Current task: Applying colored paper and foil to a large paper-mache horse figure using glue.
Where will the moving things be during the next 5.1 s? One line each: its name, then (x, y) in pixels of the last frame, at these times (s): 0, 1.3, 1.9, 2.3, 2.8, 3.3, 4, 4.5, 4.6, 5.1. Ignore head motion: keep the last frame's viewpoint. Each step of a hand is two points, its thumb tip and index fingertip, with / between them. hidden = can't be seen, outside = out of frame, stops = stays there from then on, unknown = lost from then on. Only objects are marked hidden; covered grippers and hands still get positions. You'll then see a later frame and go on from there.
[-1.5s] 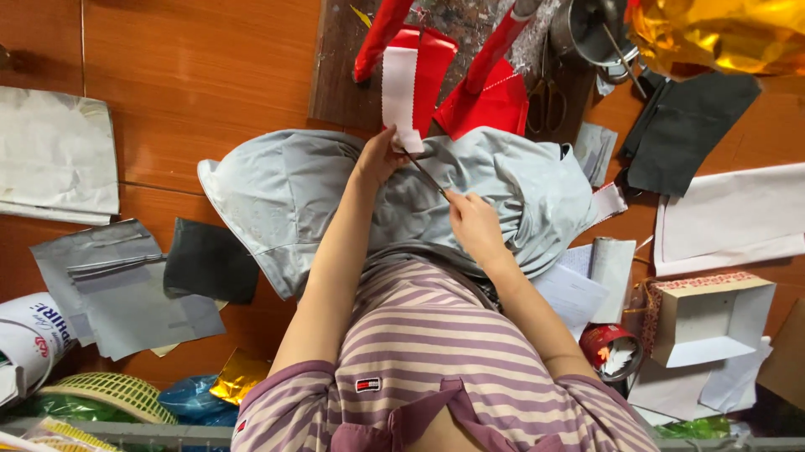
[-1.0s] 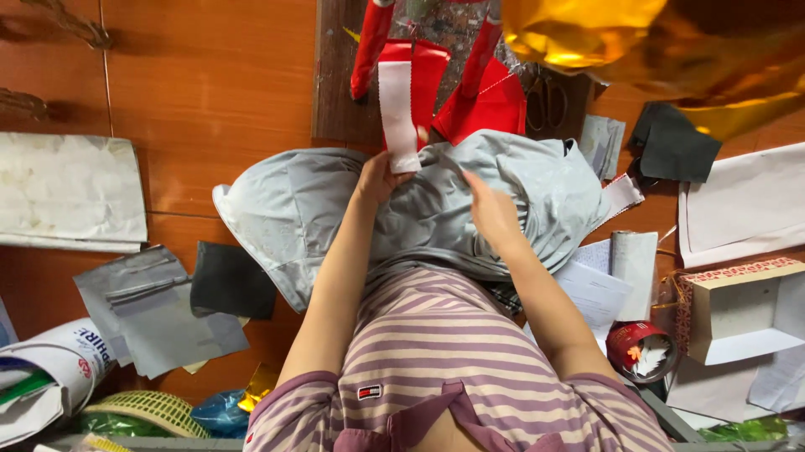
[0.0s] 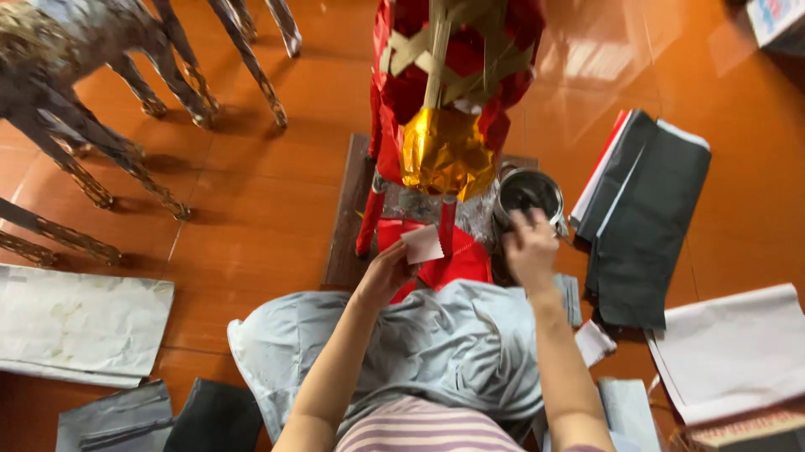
red paper strip with white back: (421, 244) (459, 12) (451, 16) (441, 22) hidden hidden hidden hidden hidden hidden
stack of red paper strips with white backs: (398, 245) (398, 245) (398, 245) (398, 245) (398, 245) (398, 245) (407, 308) (408, 279) (417, 280) (434, 299)
right hand: (509, 241)/(512, 220) outside/(595, 2) (548, 12)/(525, 39) (520, 28)/outside (497, 93)/(533, 64) (449, 254)/(445, 255) (414, 322)/(413, 308) (418, 282)/(413, 258) (415, 284)/(412, 267) (455, 265)/(460, 258)

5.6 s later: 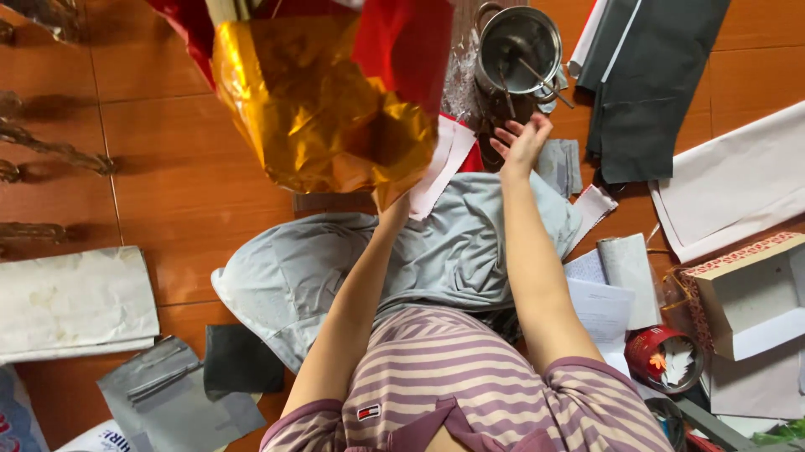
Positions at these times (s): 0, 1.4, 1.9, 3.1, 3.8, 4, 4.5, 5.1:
thin glue brush: (506, 88) (343, 175) (371, 234) (505, 123) stops
red paper strip with white back: hidden (387, 178) (383, 163) (372, 176) outside outside outside outside
stack of red paper strips with white backs: (440, 167) (377, 379) stops
left hand: (410, 183)/(407, 176) (384, 210)/(388, 203) (371, 194)/(382, 188) (360, 209)/(336, 184) unknown
right hand: (531, 117)/(530, 112) (402, 184)/(394, 176) (430, 245)/(424, 238) (382, 208)/(378, 204) outside outside outside outside

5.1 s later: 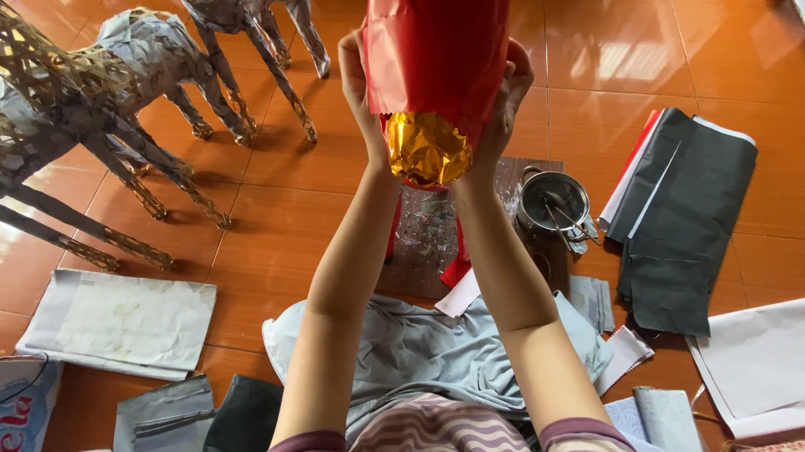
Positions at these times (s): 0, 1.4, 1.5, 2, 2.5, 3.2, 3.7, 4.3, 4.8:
thin glue brush: (553, 220) (553, 220) (553, 220) (553, 220) (534, 198) (534, 243) (429, 276) (430, 328) (447, 330)
red paper strip with white back: (431, 75) (428, 82) (432, 90) (425, 104) (418, 120) stops
red paper strip with white back: hidden hidden hidden hidden (464, 287) (445, 283) (421, 292) (421, 290) (424, 284)
stack of red paper strips with white backs: (460, 294) (460, 294) (460, 294) (470, 274) (469, 282) stops
left hand: (379, 53)/(378, 39) (417, 153)/(392, 118) (416, 151)/(400, 120) (385, 252)/(388, 251) (437, 310)/(430, 305) (421, 309)/(424, 301) (418, 320)/(423, 312) (416, 318)/(425, 316) (417, 312)/(426, 310)
right hand: (504, 71)/(498, 43) (411, 146)/(438, 120) (425, 149)/(443, 123) (495, 264)/(491, 248) (528, 234)/(531, 224) (556, 296)/(544, 285) (461, 306)/(454, 294) (465, 359)/(455, 348) (477, 366)/(467, 352)

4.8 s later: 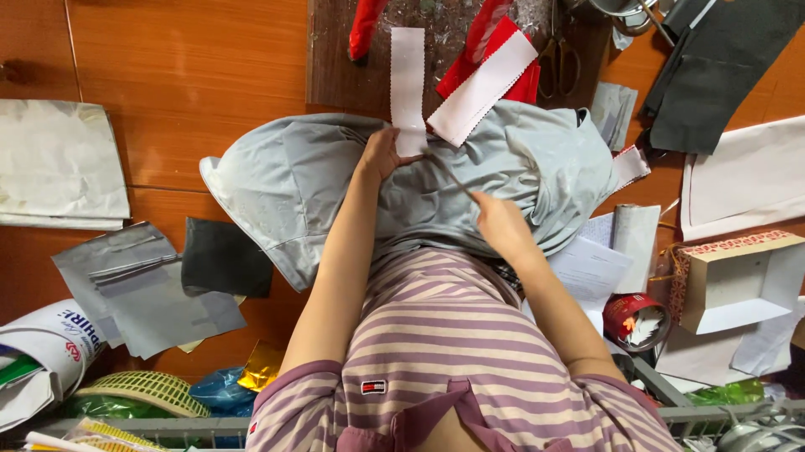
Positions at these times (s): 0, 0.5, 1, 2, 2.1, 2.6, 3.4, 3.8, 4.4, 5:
thin glue brush: (453, 177) (420, 67) (608, 57) outside stops
red paper strip with white back: (407, 90) (405, 94) (415, 109) (658, 216) outside outside outside outside outside hidden
left hand: (398, 130)/(410, 126) (396, 130)/(407, 125) (402, 119)/(414, 118) (349, 232)/(331, 222) unknown
right hand: (480, 210)/(468, 192) (441, 110)/(432, 85) (584, 116)/(595, 92) outside unknown

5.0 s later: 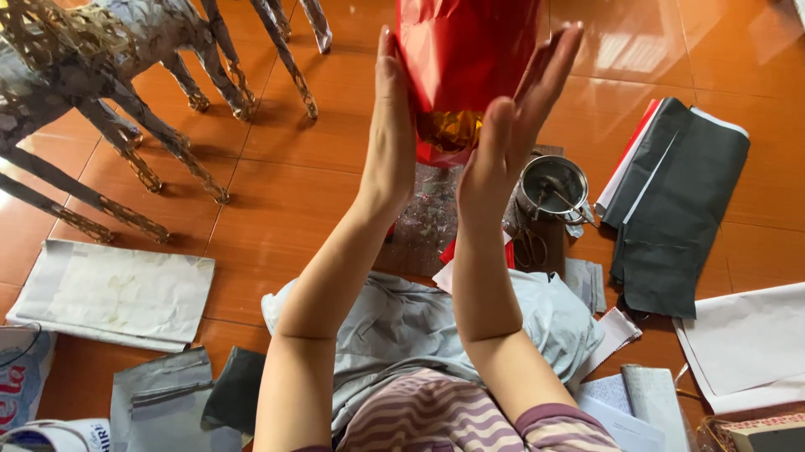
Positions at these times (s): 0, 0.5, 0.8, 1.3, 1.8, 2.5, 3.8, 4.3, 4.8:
red paper-mache horse with gold foil muzzle: (463, 69) (463, 69) (463, 69) (463, 69) (463, 69) (463, 69) (463, 69) (399, 122) (395, 125)
red paper strip with white back: (460, 75) (460, 79) (460, 86) (462, 90) (455, 99) (452, 84) (432, 98) (396, 131) hidden
left hand: (380, 71)/(385, 31) (385, 72)/(366, 35) (476, 103)/(377, 23) (472, 127)/(393, 45) (375, 91)/(383, 45) (350, 59)/(398, 30) (333, 108)/(374, 71) (452, 192)/(446, 203) (403, 177)/(400, 170)
right hand: (522, 117)/(574, 61) (497, 112)/(555, 47) (523, 69)/(561, 22) (491, 77)/(560, 30) (504, 104)/(538, 54) (520, 121)/(538, 55) (489, 182)/(463, 132) (530, 273)/(515, 266) (513, 279)/(503, 274)

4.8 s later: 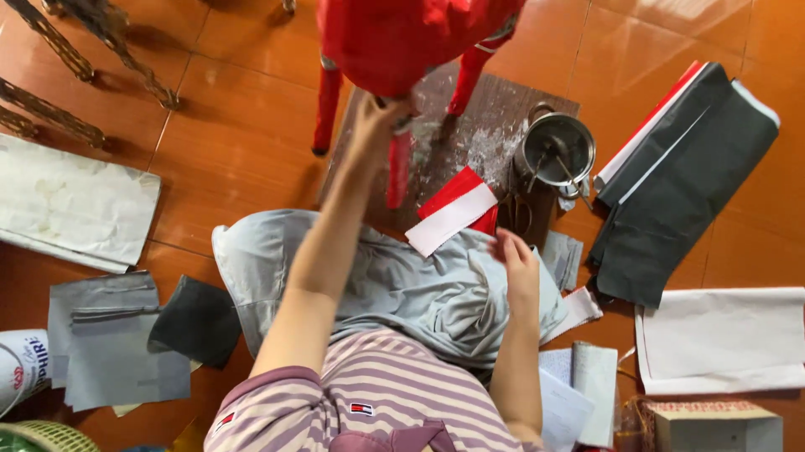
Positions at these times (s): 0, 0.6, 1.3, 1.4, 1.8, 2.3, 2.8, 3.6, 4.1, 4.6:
red paper-mache horse with gold foil muzzle: (409, 38) (398, 80) (424, 89) (425, 90) (416, 84) (415, 75) (413, 81) (362, 86) stops
thin glue brush: (536, 169) (536, 169) (536, 169) (536, 169) (536, 169) (536, 169) (536, 169) (536, 169) (547, 171) (542, 229)
stack of red paper strips with white backs: (452, 218) (452, 218) (452, 218) (452, 218) (452, 218) (452, 218) (452, 218) (465, 188) (452, 217) (448, 218)
left hand: (407, 104)/(405, 93) (300, 122)/(314, 96) (299, 151)/(292, 138) (302, 166)/(295, 154) (324, 170)/(308, 147) (329, 161)/(313, 155) (325, 159)/(314, 152) (367, 209)/(367, 207) (430, 237)/(421, 233) (429, 221)/(428, 220)
right hand: (509, 238)/(499, 229) (440, 162)/(444, 152) (443, 176)/(457, 154) (442, 180)/(458, 157) (437, 177)/(449, 165) (439, 184)/(457, 172) (434, 179)/(440, 177) (490, 182)/(491, 176) (558, 191)/(559, 182) (553, 233)/(548, 223)

